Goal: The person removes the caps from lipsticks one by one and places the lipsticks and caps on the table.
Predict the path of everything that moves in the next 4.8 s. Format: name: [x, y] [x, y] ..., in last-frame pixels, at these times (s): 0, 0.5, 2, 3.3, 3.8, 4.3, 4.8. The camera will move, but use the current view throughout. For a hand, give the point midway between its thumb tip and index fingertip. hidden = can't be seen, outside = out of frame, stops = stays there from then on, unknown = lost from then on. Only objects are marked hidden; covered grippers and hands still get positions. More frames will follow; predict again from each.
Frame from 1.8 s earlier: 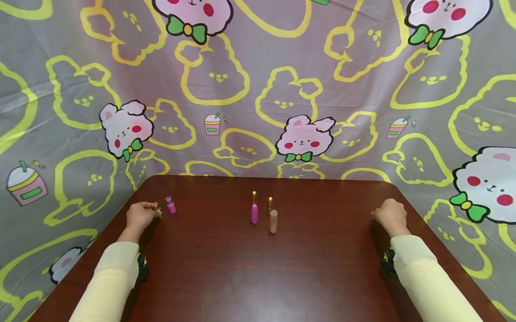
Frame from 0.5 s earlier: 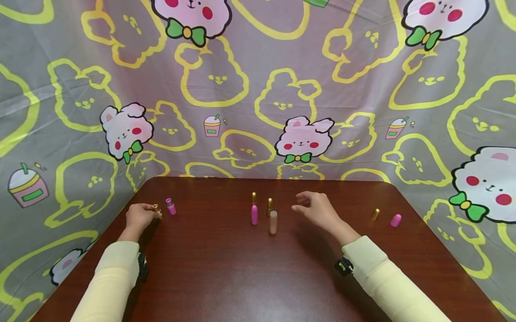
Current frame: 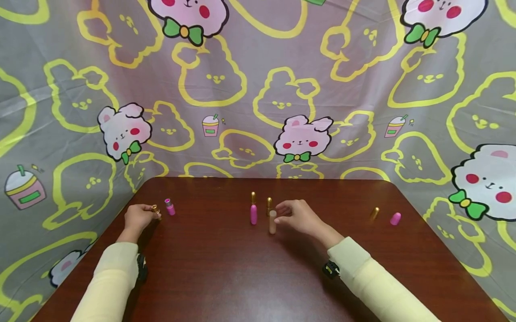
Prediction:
beige lipstick: [272, 227] [273, 228] [280, 207] [284, 174] [282, 170] [282, 165] [280, 163]
beige lipstick cap: [272, 216] [273, 216] [286, 195] [297, 169] [295, 166] stops
left hand: [154, 215] [154, 215] [155, 196] [217, 168] [236, 167] [254, 165] [269, 166]
right hand: [275, 216] [271, 220] [286, 197] [302, 168] [300, 166] stops

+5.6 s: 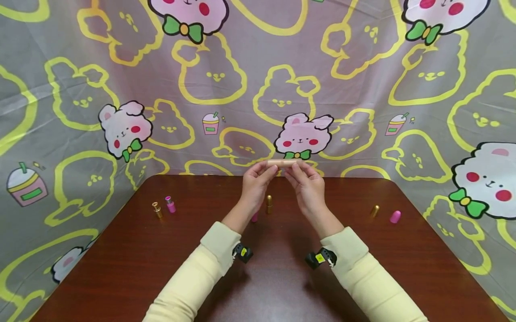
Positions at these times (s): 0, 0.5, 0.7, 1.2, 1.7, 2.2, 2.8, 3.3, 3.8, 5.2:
beige lipstick: [274, 164] [274, 165] [274, 165] [267, 162] [257, 162] [244, 164] [229, 168] [221, 170] [210, 171] [184, 187]
beige lipstick cap: [289, 164] [287, 165] [287, 165] [306, 161] [316, 161] [324, 161] [340, 163] [347, 165] [351, 168] [350, 189]
left hand: [274, 165] [274, 165] [274, 166] [260, 164] [249, 163] [237, 164] [222, 169] [217, 168] [208, 172] [185, 185]
right hand: [293, 162] [292, 163] [293, 164] [309, 160] [320, 160] [327, 160] [345, 162] [351, 163] [356, 167] [351, 189]

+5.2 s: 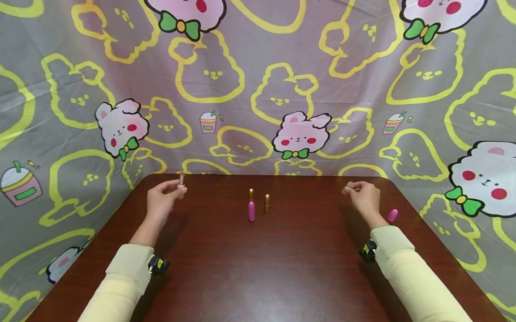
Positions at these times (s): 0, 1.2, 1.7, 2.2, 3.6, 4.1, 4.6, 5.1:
beige lipstick: [181, 186] [163, 204] [164, 209] [164, 211] stops
beige lipstick cap: [347, 188] [350, 199] stops
left hand: [183, 184] [161, 206] [161, 211] [161, 213] stops
right hand: [349, 188] [351, 202] [351, 205] [352, 208] [304, 187] [274, 195] [267, 200] [267, 199]

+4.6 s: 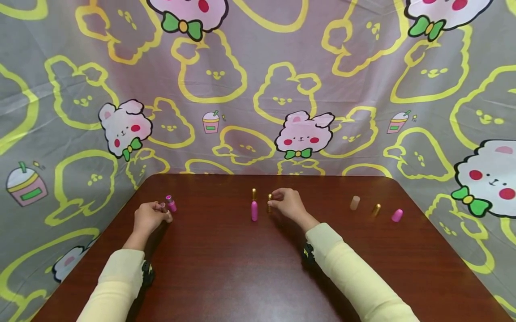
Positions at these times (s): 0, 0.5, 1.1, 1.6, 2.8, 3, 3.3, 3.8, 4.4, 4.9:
gold lipstick: [269, 207] [269, 207] [272, 206] [278, 200] [289, 179] [289, 175] [290, 170] [290, 164] [287, 160] [280, 161]
gold lipstick cap: [270, 198] [270, 198] [274, 197] [281, 191] [299, 172] [301, 168] [302, 166] [304, 162] [302, 160] [295, 161]
left hand: [164, 217] [164, 216] [164, 215] [165, 211] [203, 175] [213, 172] [225, 168] [242, 166] [259, 166] [269, 165]
right hand: [270, 200] [269, 199] [272, 198] [280, 192] [299, 172] [301, 169] [303, 166] [305, 162] [304, 160] [297, 162]

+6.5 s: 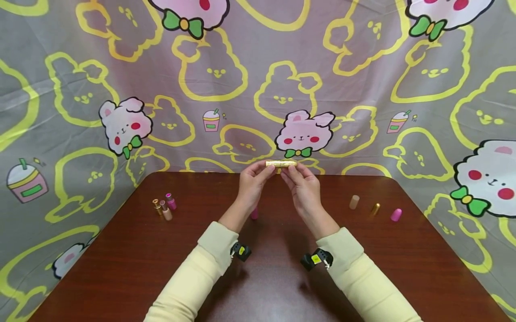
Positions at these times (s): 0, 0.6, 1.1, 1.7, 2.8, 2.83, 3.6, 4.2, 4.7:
gold lipstick: [274, 164] [256, 159] [243, 159] [229, 164] [213, 168] [213, 168] [210, 171] [207, 176] [204, 179]
gold lipstick cap: [289, 164] [306, 159] [311, 161] [326, 163] [355, 169] [356, 169] [370, 185] [368, 195] [368, 202]
left hand: [273, 164] [250, 162] [237, 162] [223, 166] [209, 166] [209, 166] [209, 173] [207, 175] [205, 178]
right hand: [290, 164] [308, 159] [313, 162] [329, 163] [357, 169] [358, 170] [372, 186] [370, 196] [369, 204]

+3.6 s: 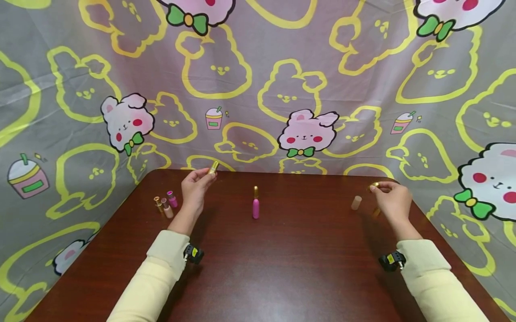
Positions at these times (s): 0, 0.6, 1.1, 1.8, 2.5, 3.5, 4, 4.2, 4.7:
gold lipstick: [213, 170] [209, 174] [206, 178] [204, 184] [204, 189] [203, 192] stops
gold lipstick cap: [374, 186] [372, 196] [371, 203] [368, 209] stops
left hand: [212, 172] [210, 173] [207, 176] [204, 184] [203, 189] [202, 195] stops
right hand: [375, 187] [373, 197] [372, 205] [370, 213] [369, 217] [370, 217] [371, 207] [360, 197] [308, 190]

